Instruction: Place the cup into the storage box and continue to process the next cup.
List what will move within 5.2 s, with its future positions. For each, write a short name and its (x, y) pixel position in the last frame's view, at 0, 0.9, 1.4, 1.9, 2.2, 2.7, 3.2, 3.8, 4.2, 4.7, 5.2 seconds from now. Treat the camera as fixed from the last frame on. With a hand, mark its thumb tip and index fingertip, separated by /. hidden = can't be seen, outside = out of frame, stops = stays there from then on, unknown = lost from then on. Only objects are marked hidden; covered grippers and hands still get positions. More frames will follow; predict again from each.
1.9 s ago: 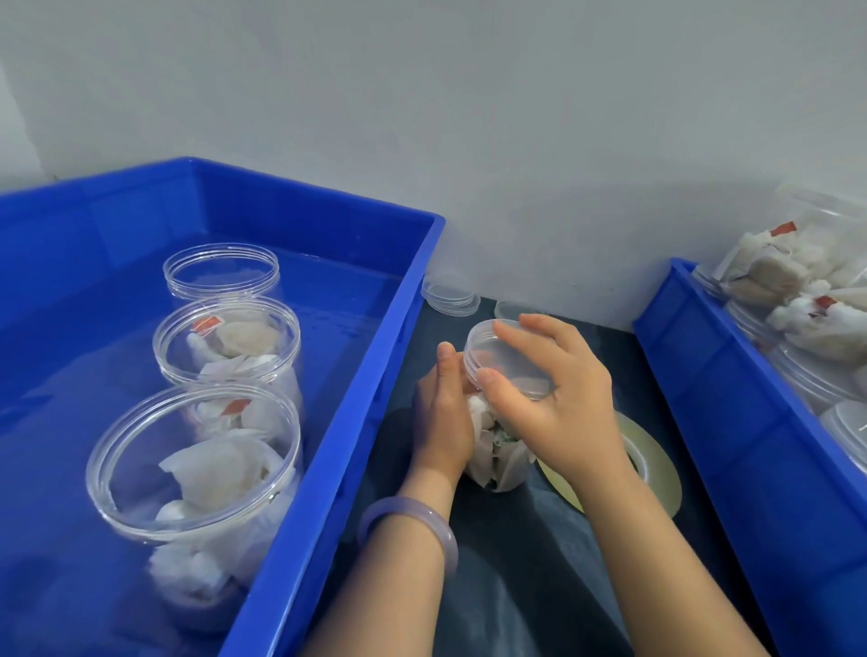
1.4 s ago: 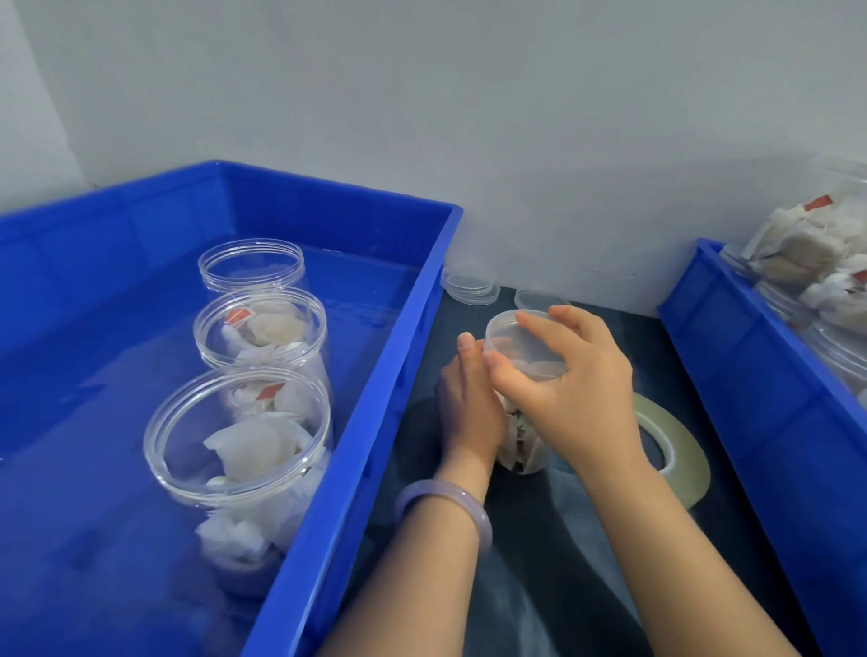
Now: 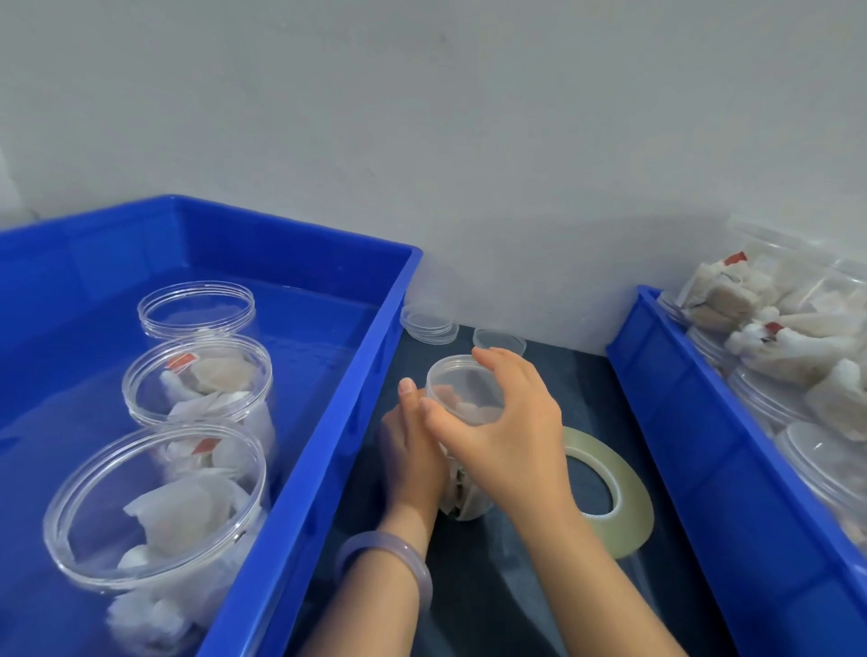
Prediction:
clear plastic jar of tea bags: (463, 461) (460, 414) stops
clear round plastic lid: (469, 387) (469, 367) stops
yellowish roll of clear tape: (585, 488) (596, 489) (592, 488) (588, 491) (575, 497) (629, 528) (603, 500) (586, 481) (639, 360) (546, 385) (540, 386)
left hand: (401, 378)/(466, 402) (487, 459)/(486, 448) (545, 510)/(539, 452) (544, 509)/(536, 432) (523, 477)/(513, 424) (601, 554)/(592, 487) (539, 494)/(542, 498) (521, 475)/(520, 490) (529, 402)/(482, 354) (529, 434)/(457, 346) (513, 407)/(453, 350)
right hand: (418, 398)/(467, 341) (545, 496)/(554, 485) (564, 517)/(537, 468) (551, 531)/(537, 479) (541, 557)/(538, 467) (597, 501)/(557, 503) (524, 536)/(582, 451) (528, 479)/(536, 419) (566, 391)/(571, 404) (503, 404)/(515, 418) (497, 393)/(511, 410)

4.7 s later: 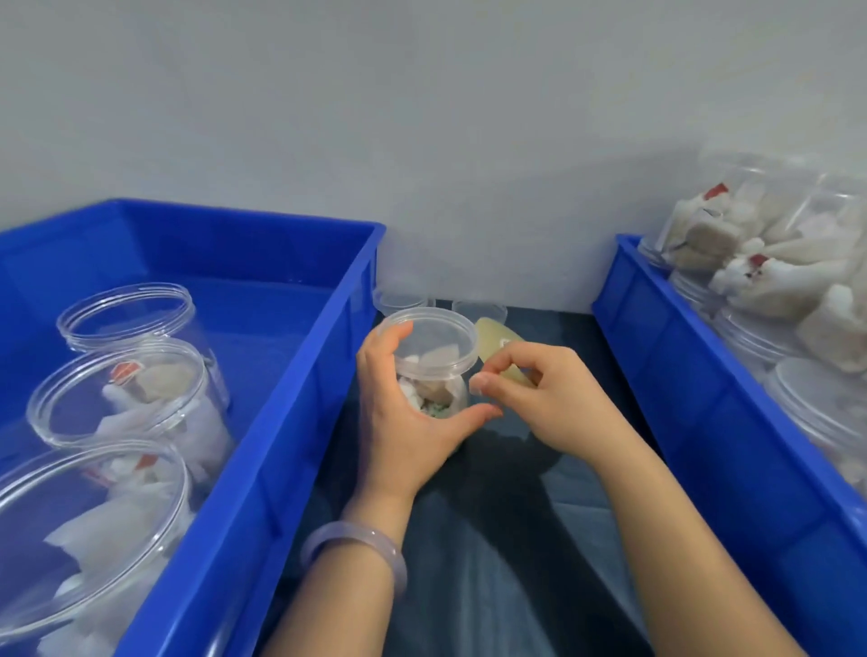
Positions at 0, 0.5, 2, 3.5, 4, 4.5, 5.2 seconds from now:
clear plastic jar of tea bags: (433, 383) (430, 388) (449, 423) (478, 460) (470, 428) (453, 430) (450, 419)
clear round plastic lid: (431, 340) (428, 340) (437, 346) (471, 373) (468, 350) (448, 356) (456, 346)
yellowish roll of clear tape: (504, 352) (499, 353) (526, 360) (602, 416) (584, 406) (543, 374) (589, 434)
left hand: (498, 406)/(414, 322) (479, 380)/(412, 326) (448, 366)/(419, 335) (494, 418)/(476, 343) (518, 384)/(446, 292) (491, 395)/(427, 298) (514, 384)/(426, 283)
right hand: (471, 378)/(484, 390) (463, 367)/(478, 383) (491, 368)/(489, 328) (526, 397)/(502, 314) (487, 404)/(498, 306) (518, 384)/(505, 354) (494, 368)/(482, 359)

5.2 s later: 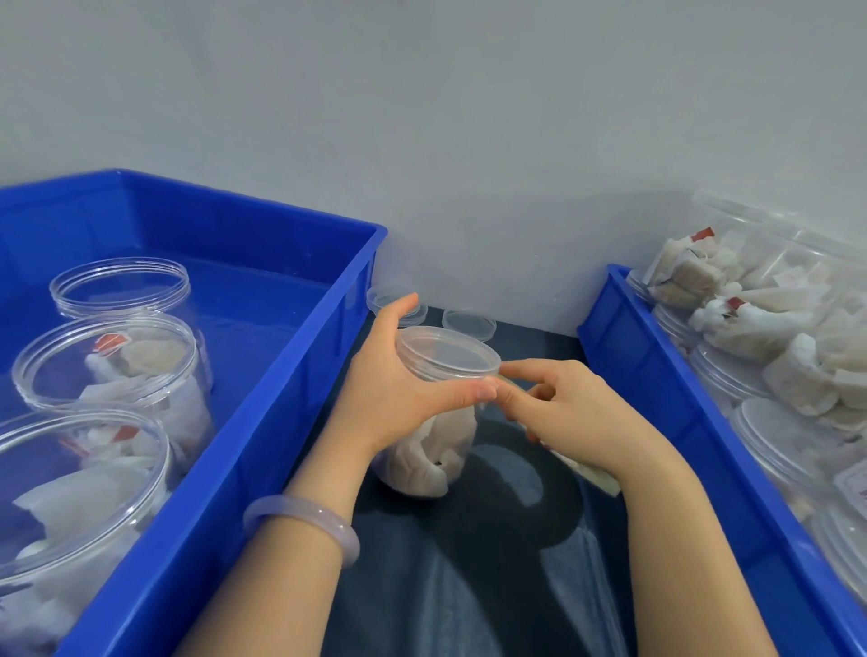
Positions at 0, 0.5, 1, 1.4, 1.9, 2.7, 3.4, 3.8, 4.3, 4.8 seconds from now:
clear plastic jar of tea bags: (433, 423) (427, 428) (422, 415) (440, 425) (440, 424) (440, 423) (450, 428) (458, 435) (465, 426) (454, 416)
clear round plastic lid: (447, 352) (439, 357) (434, 344) (440, 351) (444, 352) (448, 353) (460, 359) (498, 370) (487, 360) (478, 351)
yellowish roll of clear tape: (565, 450) (515, 392) (541, 435) (549, 415) (568, 405) (545, 396) (557, 401) (578, 420) (633, 490) (550, 497)
left hand: (499, 394)/(424, 288) (461, 394)/(430, 324) (466, 376)/(407, 314) (459, 373)/(433, 333) (464, 376)/(430, 314) (507, 395)/(441, 312) (520, 410)/(463, 338) (506, 436)/(505, 367) (490, 375)/(494, 353) (491, 415)/(485, 309)
right hand: (481, 377)/(470, 368) (475, 387)/(461, 356) (479, 381)/(475, 348) (473, 368)/(488, 325) (499, 384)/(491, 337) (478, 379)/(483, 349) (485, 387)/(493, 343) (498, 419)/(484, 366) (527, 420)/(499, 384) (450, 502)/(472, 440)

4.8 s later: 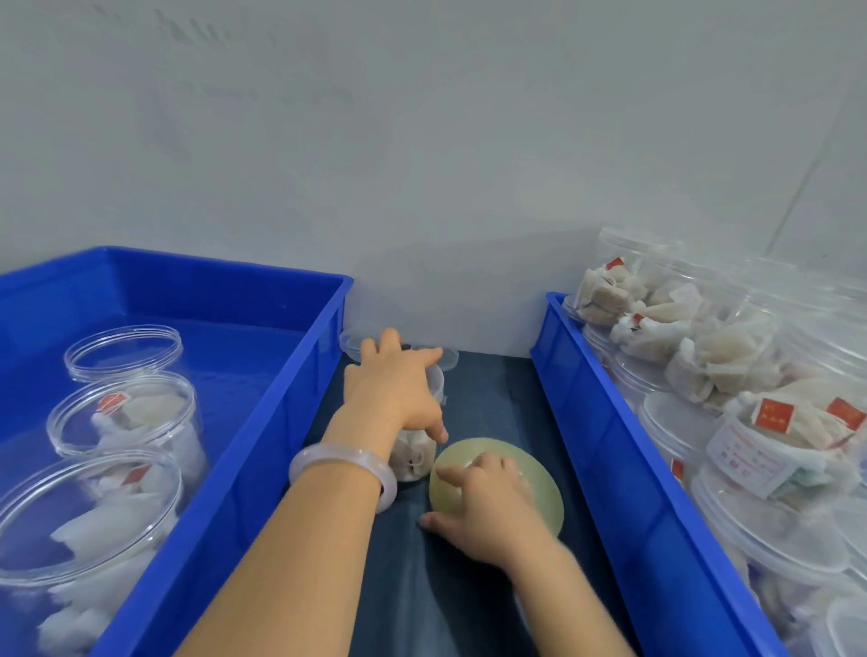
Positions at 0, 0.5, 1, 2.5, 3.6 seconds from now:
clear plastic jar of tea bags: (419, 436) (411, 420) (406, 419) (399, 437) (399, 449)
clear round plastic lid: (433, 378) (407, 378) (405, 380) (402, 394) (404, 401)
left hand: (449, 431)/(437, 342) (455, 418)/(389, 330) (445, 423)/(379, 350) (382, 345)/(402, 356) (374, 362)/(397, 372)
right hand: (420, 511)/(437, 457) (439, 410)/(440, 394) (451, 407)/(446, 416) (440, 336)/(414, 345) (444, 350)/(401, 364)

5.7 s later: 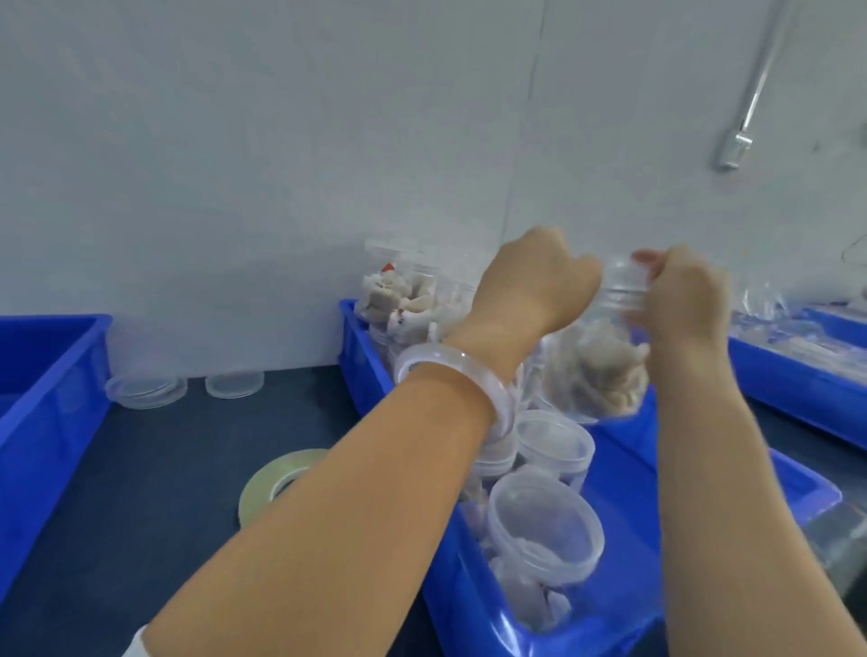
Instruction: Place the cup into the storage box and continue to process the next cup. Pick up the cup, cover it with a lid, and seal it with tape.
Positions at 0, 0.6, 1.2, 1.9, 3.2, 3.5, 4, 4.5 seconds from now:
clear plastic jar of tea bags: (603, 345) (566, 379) (561, 375) hidden hidden hidden hidden hidden
clear round plastic lid: (616, 282) (578, 323) (573, 328) hidden hidden hidden hidden hidden
clear jar of tea bags with red tag: outside outside outside outside (155, 416) (144, 448) stops
clear round plastic lid: (234, 383) (234, 383) (234, 383) (234, 383) (234, 383) (234, 383) (300, 359) (307, 390)
left hand: (584, 259)/(568, 284) (576, 329)/(558, 316) (396, 261)/(407, 243) outside (210, 369)/(103, 359) (128, 405)/(105, 391) (119, 415)/(111, 391) (122, 417)/(114, 391)
right hand: (661, 255)/(631, 241) (618, 290)/(578, 304) (410, 251)/(400, 242) outside (131, 450)/(197, 399) (216, 424)/(212, 423) (211, 412)/(238, 409) (280, 400)/(308, 390)

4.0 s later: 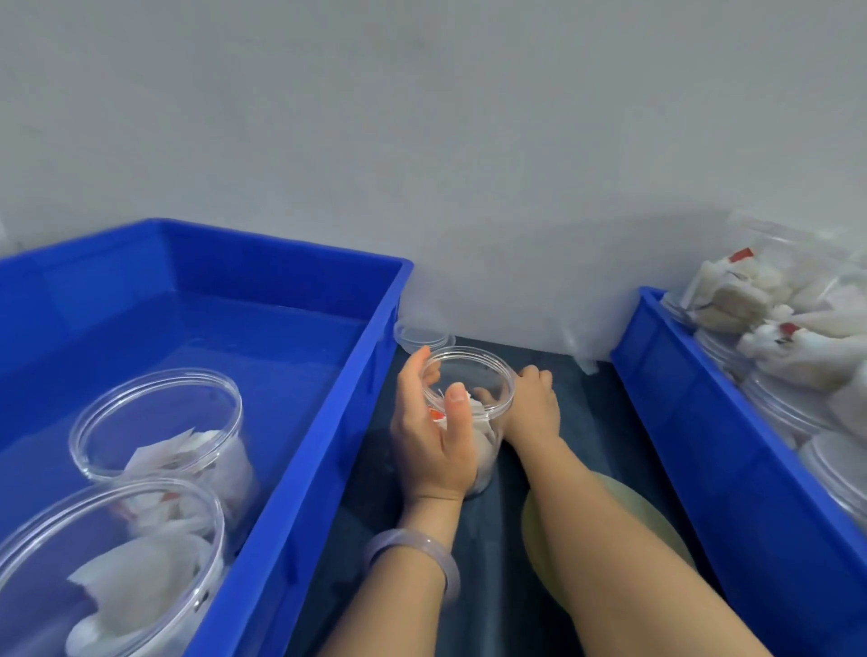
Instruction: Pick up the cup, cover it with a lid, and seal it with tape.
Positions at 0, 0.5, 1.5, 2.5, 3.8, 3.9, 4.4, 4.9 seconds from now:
clear jar of tea bags with red tag: (466, 423) (468, 421) (477, 454) (476, 469) (474, 459) stops
clear round plastic lid: (578, 348) (571, 384) (478, 389) (454, 376) (478, 398) stops
left hand: (450, 381)/(430, 345) (451, 383)/(431, 346) (426, 396)/(449, 369) (417, 400)/(449, 411) (412, 459)/(409, 474) (454, 507)/(453, 519) (553, 573)/(544, 508) (524, 546)/(543, 532)
right hand: (483, 382)/(503, 386) (550, 390)/(578, 386) (446, 343)/(468, 385) (421, 361)/(434, 356) (557, 485)/(582, 442) (562, 557)/(567, 575) (554, 564)/(547, 498) (545, 568)/(541, 512)

